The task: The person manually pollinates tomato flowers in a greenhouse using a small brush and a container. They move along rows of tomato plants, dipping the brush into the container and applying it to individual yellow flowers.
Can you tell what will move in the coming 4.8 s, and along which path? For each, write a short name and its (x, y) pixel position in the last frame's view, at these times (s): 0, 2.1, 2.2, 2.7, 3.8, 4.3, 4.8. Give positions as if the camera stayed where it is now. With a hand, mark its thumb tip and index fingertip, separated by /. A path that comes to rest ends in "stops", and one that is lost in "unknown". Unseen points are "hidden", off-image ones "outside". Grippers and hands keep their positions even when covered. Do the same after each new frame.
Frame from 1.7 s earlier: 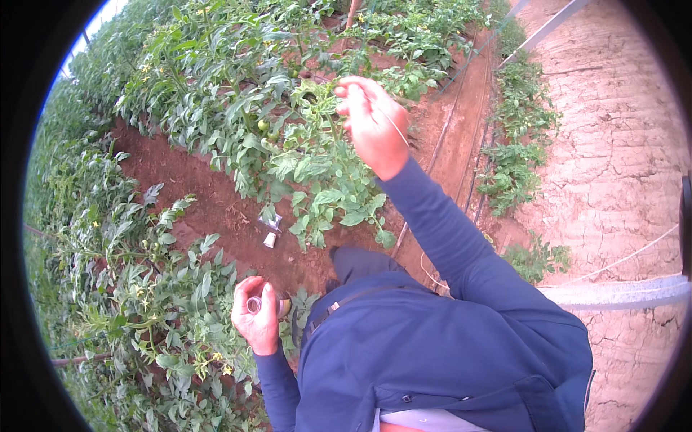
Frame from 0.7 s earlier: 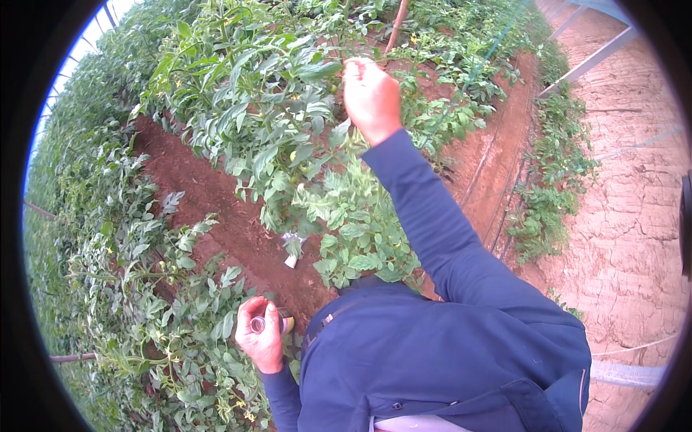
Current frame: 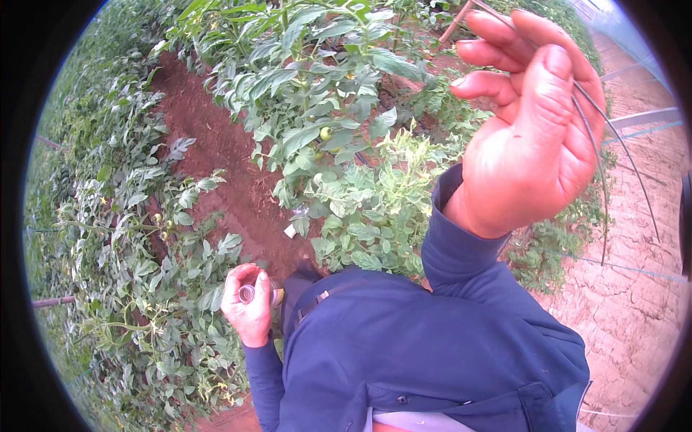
small dark open bottle with a label: (261, 295) (187, 181) (187, 182) (183, 191) (165, 210) (146, 127) outside
thin wire pollination brush with a dark red tip: (546, 59) outside outside outside outside outside outside
left hand: (260, 275)/(253, 268) (191, 166)/(189, 159) (191, 166)/(189, 160) (187, 176)/(184, 170) (167, 197)/(164, 191) (150, 118)/(147, 113) outside
right hand: (573, 59)/(533, 16) outside outside outside outside outside outside

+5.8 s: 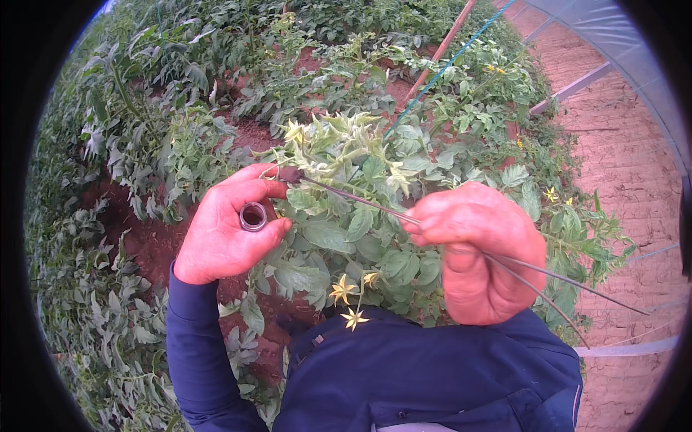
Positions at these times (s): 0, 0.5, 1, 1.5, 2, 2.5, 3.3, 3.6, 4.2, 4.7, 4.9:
small dark open bottle with a label: (255, 220) (283, 229) (179, 299) (151, 340) (106, 285) (88, 197) (78, 132) (82, 133) (81, 145) (77, 154) (78, 155)
thin wire pollination brush with a dark red tip: (443, 232) (419, 245) (174, 283) (152, 158) (158, 127) (127, 59) hidden (74, 73) (83, 57) (93, 62) (76, 95)
left hand: (279, 225)/(281, 197) (294, 229)/(292, 199) (196, 286)/(183, 263) (156, 325)/(145, 310) (107, 271)/(99, 258) (93, 186)/(91, 172) (84, 134)/(89, 116) (88, 135)/(93, 118) (87, 145)/(92, 130) (85, 151)/(88, 139) (83, 154)/(86, 142)
right hand: (451, 252)/(425, 228) (475, 332)/(442, 244) (190, 322)/(176, 260) (150, 161)/(149, 153) (157, 128)/(157, 125) (123, 48)/(131, 45) unknown

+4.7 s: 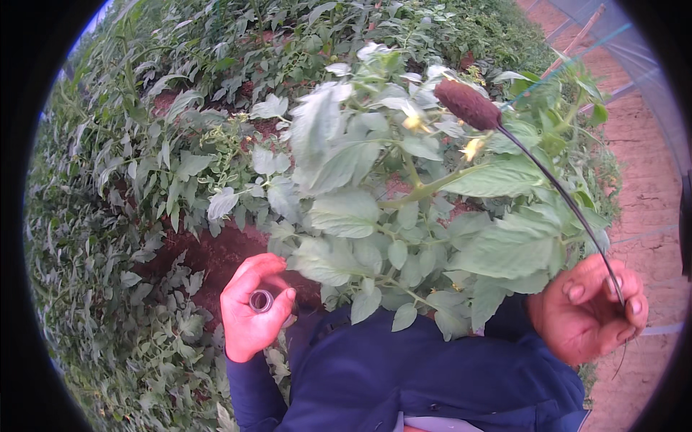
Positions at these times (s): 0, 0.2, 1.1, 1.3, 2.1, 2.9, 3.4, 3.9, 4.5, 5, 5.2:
small dark open bottle with a label: (264, 301) (232, 285) (150, 323) (140, 319) (78, 199) (56, 166) (47, 171) (44, 170) (50, 177) stops
thin wire pollination brush with a dark red tip: (578, 216) (466, 254) (82, 147) (82, 111) (76, 104) hidden hidden hidden hidden hidden hidden
left hand: (293, 291)/(287, 264) (254, 283)/(249, 258) (155, 311)/(145, 295) (144, 306)/(135, 292) (85, 191)/(82, 175) (59, 161)/(62, 149) (49, 169)/(52, 159) (47, 166)/(48, 155) (55, 171)/(54, 160) (57, 174)/(57, 164) (58, 175)/(59, 166)
right hand: (620, 332)/(638, 296) (534, 386)/(550, 349) (83, 154)/(77, 142) (80, 115)/(77, 107) (78, 106)/(75, 101) unknown

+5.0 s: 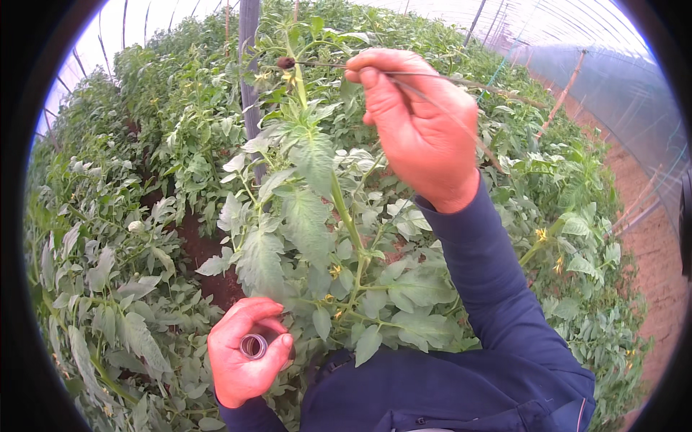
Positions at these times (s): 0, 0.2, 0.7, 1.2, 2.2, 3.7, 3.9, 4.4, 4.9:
small dark open bottle with a label: (261, 345) (266, 346) (270, 349) (239, 361) (174, 300) (161, 166) (161, 167) (158, 173) (156, 176)
thin wire pollination brush with a dark red tip: (378, 71) (414, 78) (361, 71) (457, 106) (257, 291) (249, 165) (252, 166) (235, 144) (254, 138)
left hand: (287, 339)/(278, 311) (290, 342)/(281, 316) (295, 344)/(285, 321) (247, 345)/(234, 323) (171, 277)/(164, 263) (169, 167)/(174, 156) (168, 167)/(174, 158) (164, 173)/(171, 163) (163, 175)/(169, 166)
right hand: (378, 73)/(367, 56) (396, 77)/(389, 62) (345, 72)/(339, 66) (488, 111)/(449, 77) (261, 298)/(246, 285) (249, 170)/(248, 161) (251, 170)/(251, 162) (237, 147)/(236, 139) (253, 139)/(257, 132)

